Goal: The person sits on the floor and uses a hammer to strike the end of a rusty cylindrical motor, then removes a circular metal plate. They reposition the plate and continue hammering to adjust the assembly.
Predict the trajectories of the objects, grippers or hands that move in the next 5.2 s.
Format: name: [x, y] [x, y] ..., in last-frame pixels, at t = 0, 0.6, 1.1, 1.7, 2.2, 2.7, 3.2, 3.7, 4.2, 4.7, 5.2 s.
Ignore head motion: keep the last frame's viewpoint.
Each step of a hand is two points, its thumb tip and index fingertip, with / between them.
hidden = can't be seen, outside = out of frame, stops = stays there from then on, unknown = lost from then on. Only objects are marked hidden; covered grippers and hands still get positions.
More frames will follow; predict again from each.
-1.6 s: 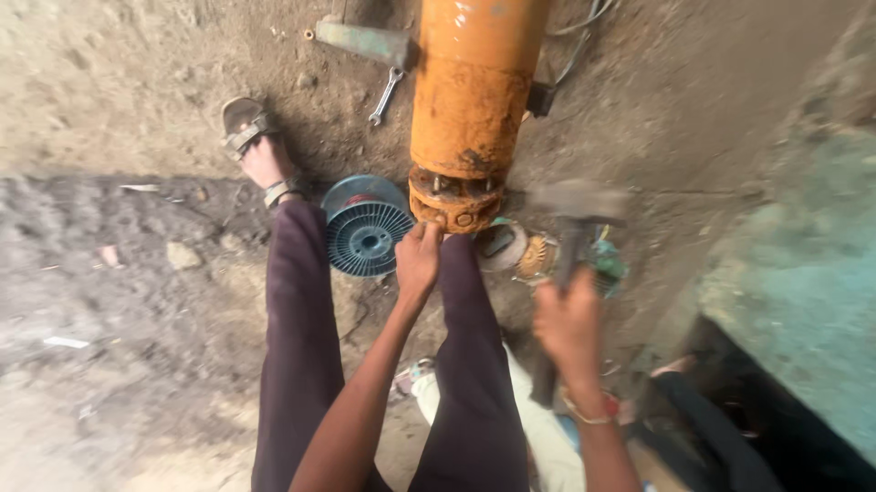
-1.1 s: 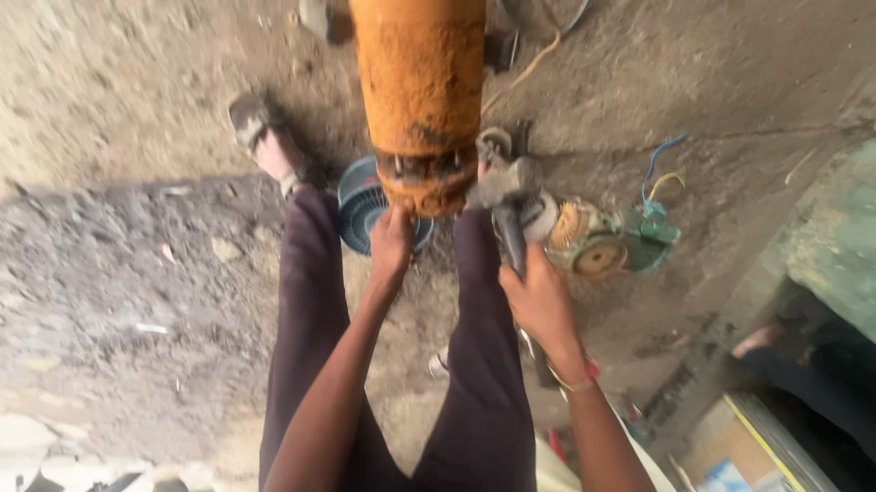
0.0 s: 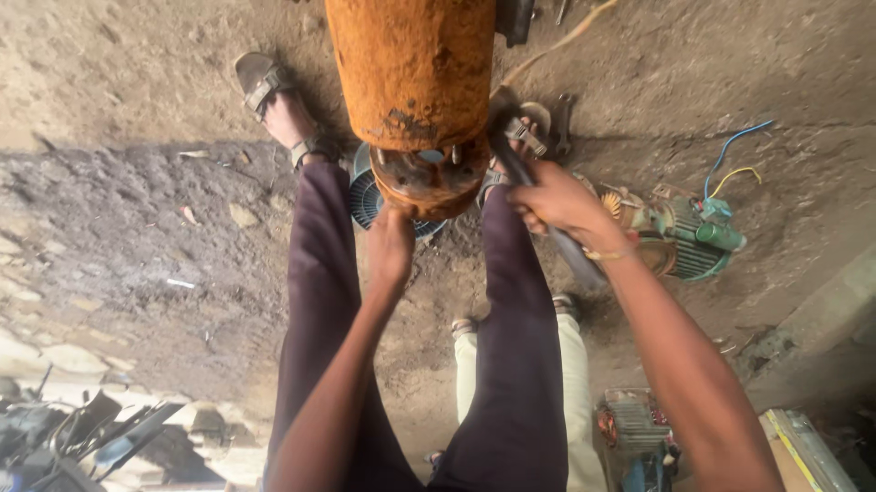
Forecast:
hammer with dark handle: [534, 184] [573, 94] [619, 76] [579, 107] stops
rusty circular end plate: [428, 180] [425, 163] [423, 152] [443, 128] [462, 94] [464, 85] [487, 66] [466, 107] [480, 118] [475, 112] [459, 112]
flat beige power cable: [582, 27] [582, 27] [582, 27] [582, 27] [582, 27] [582, 27] [582, 27] [582, 27] [564, 120] [574, 101] [534, 122]
left hand: [396, 203]/[410, 214] [403, 188]/[411, 181] [417, 171]/[413, 158] [412, 173]/[426, 172] [416, 154]/[436, 147] [416, 175]/[415, 149] [411, 150]/[405, 136] [395, 157]/[393, 146] [393, 164]/[396, 155] [390, 161]/[395, 154] unknown
right hand: [514, 195]/[516, 191] [575, 125]/[589, 116] [602, 84]/[627, 67] [464, 165]/[469, 129] [463, 171]/[484, 117] [492, 166]/[477, 118] [492, 129]/[496, 81] [505, 123]/[503, 115] [500, 134]/[496, 140] [495, 119]/[504, 129] [479, 112]/[482, 113]

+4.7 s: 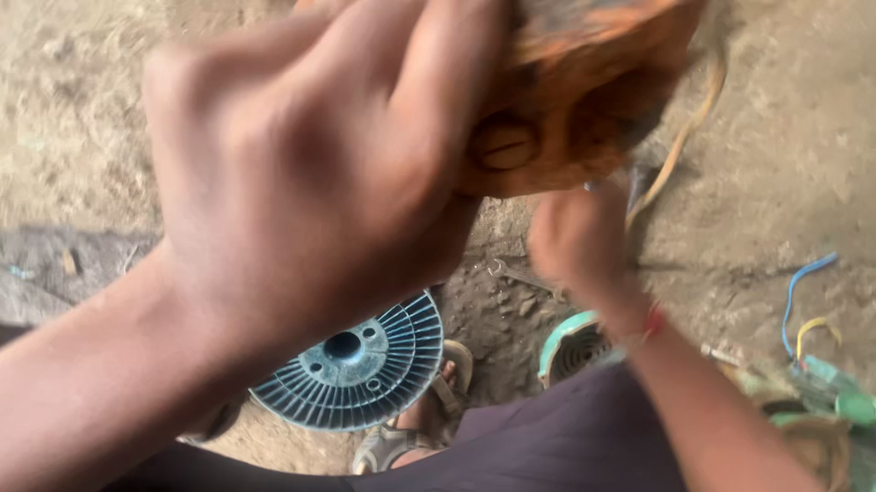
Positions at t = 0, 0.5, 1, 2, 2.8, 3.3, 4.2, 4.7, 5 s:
rusty circular end plate: [561, 75] [548, 30] outside outside [474, 50] [468, 13] outside stops
flat beige power cable: [684, 137] [597, 196] [655, 115] [708, 81] [680, 51] stops
right hand: [557, 157]/[564, 187] [518, 162]/[518, 170] [505, 173]/[506, 144] [512, 197]/[508, 236] [540, 110]/[540, 50] [512, 103]/[557, 0] [552, 392]/[559, 302] [506, 248]/[498, 232] [430, 182]/[414, 200]

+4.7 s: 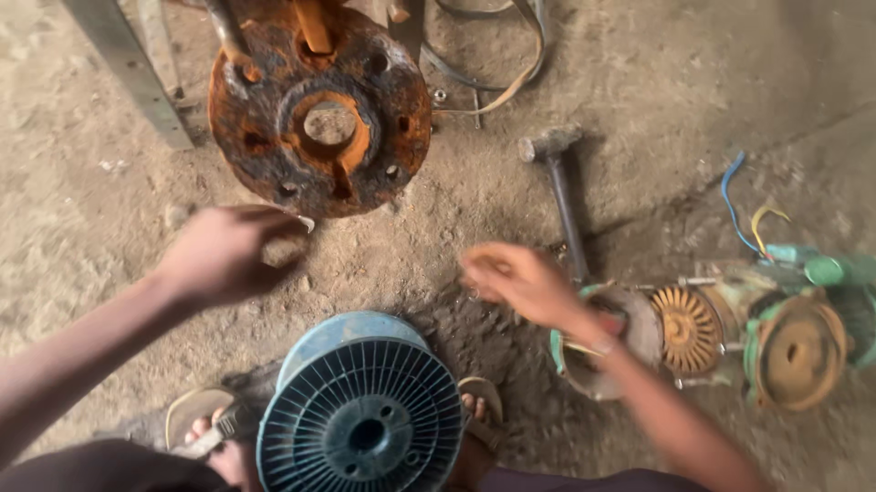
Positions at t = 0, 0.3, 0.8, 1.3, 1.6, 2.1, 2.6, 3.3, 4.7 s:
rusty circular end plate: [323, 116] [323, 116] [323, 116] [323, 116] [323, 116] [323, 116] [323, 116] [323, 116] [326, 83]
flat beige power cable: [513, 82] [513, 82] [513, 82] [513, 82] [513, 82] [513, 82] [513, 82] [513, 82] [540, 167]
left hand: [299, 246]/[303, 230] [382, 268]/[363, 259] [238, 450]/[219, 433] [248, 437]/[240, 400] [243, 430]/[238, 398] [205, 455]/[196, 424] [207, 369]/[193, 352] [213, 286]/[162, 194] [345, 229]/[290, 35]
right hand: [466, 275]/[454, 263] [376, 248]/[369, 269] [391, 129]/[416, 116] [403, 129]/[404, 126] [431, 136]/[426, 137] [418, 88]/[432, 93] [454, 153]/[456, 135] [405, 160]/[394, 126] [445, 388]/[366, 235]

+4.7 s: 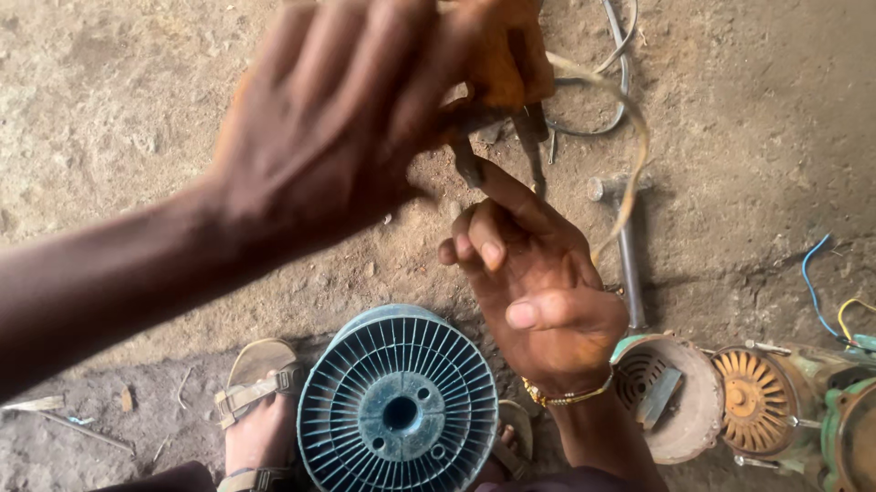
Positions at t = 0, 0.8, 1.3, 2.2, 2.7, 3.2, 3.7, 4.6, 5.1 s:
rusty circular end plate: [472, 55] [400, 77] [363, 89] [356, 88] [430, 103] [432, 84] [454, 89] [431, 74] [434, 72]
flat beige power cable: [637, 120] [626, 140] [665, 202] [646, 160] [638, 144] [627, 21] stops
right hand: [516, 322]/[475, 175] [566, 165]/[518, 171] [473, 177]/[463, 186] unknown

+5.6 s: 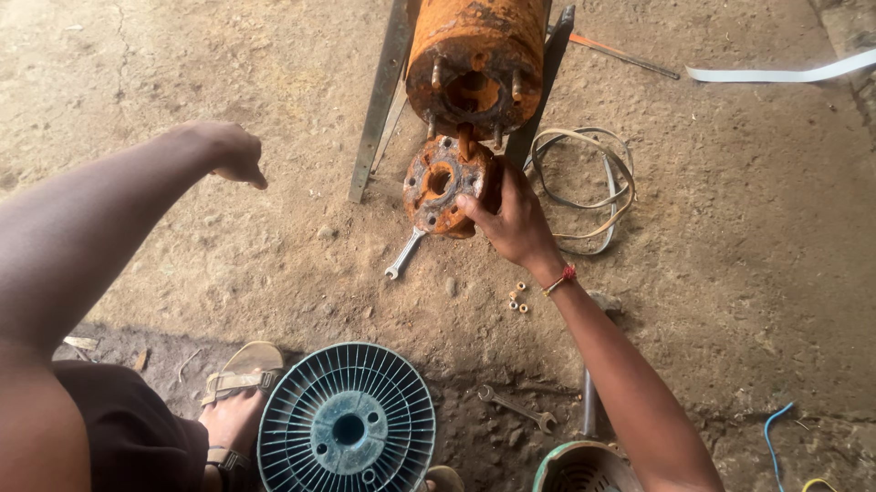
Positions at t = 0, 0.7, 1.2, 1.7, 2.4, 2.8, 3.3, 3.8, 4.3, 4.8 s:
left hand: [277, 195]/[247, 180] [264, 208]/[234, 193] [265, 203]/[238, 186] [266, 199]/[243, 184] [274, 197]/[254, 180] [279, 194]/[258, 179] [286, 199]/[262, 183] [286, 198]/[262, 185] [297, 202]/[274, 190] [302, 206]/[282, 192]
right hand: [461, 200]/[483, 190] [463, 199]/[488, 185] [465, 200]/[491, 183] [466, 199]/[492, 183] [469, 199]/[499, 177] [470, 198]/[501, 172] [471, 200]/[502, 173] [468, 204]/[499, 179] [462, 225]/[499, 158] [459, 233]/[509, 167]

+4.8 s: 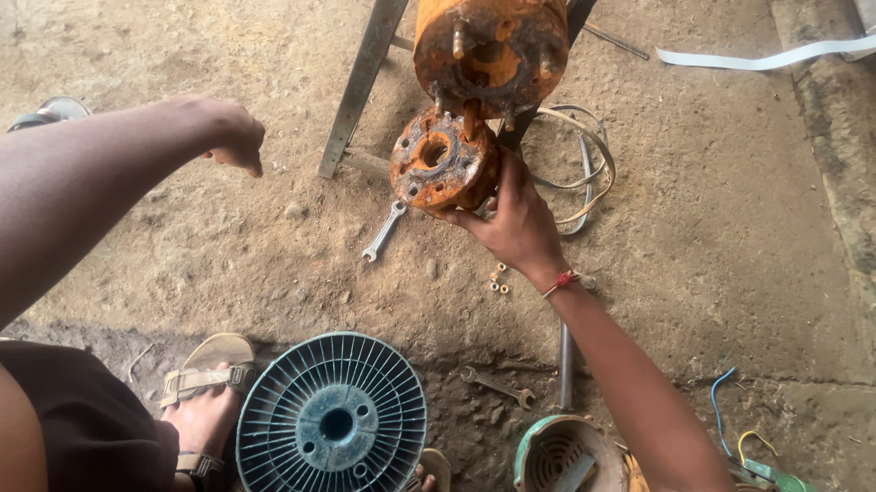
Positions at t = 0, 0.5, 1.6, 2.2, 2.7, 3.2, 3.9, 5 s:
rusty circular end plate: [443, 160] [442, 164] [463, 194] [484, 227] [486, 217] [482, 204] [471, 187] [453, 185]
left hand: [269, 182]/[243, 166] [275, 184]/[253, 166] [373, 125]/[390, 64] [404, 115]/[405, 96] [406, 109]/[402, 93] [407, 100]/[394, 92] [411, 103]/[394, 84] [398, 110]/[395, 92]
right hand: [447, 215]/[499, 146] [452, 213]/[498, 153] [479, 228]/[492, 150] [527, 245]/[524, 182] [514, 236]/[518, 170] [517, 234]/[522, 147] [466, 229]/[507, 140] [564, 332]/[573, 284]

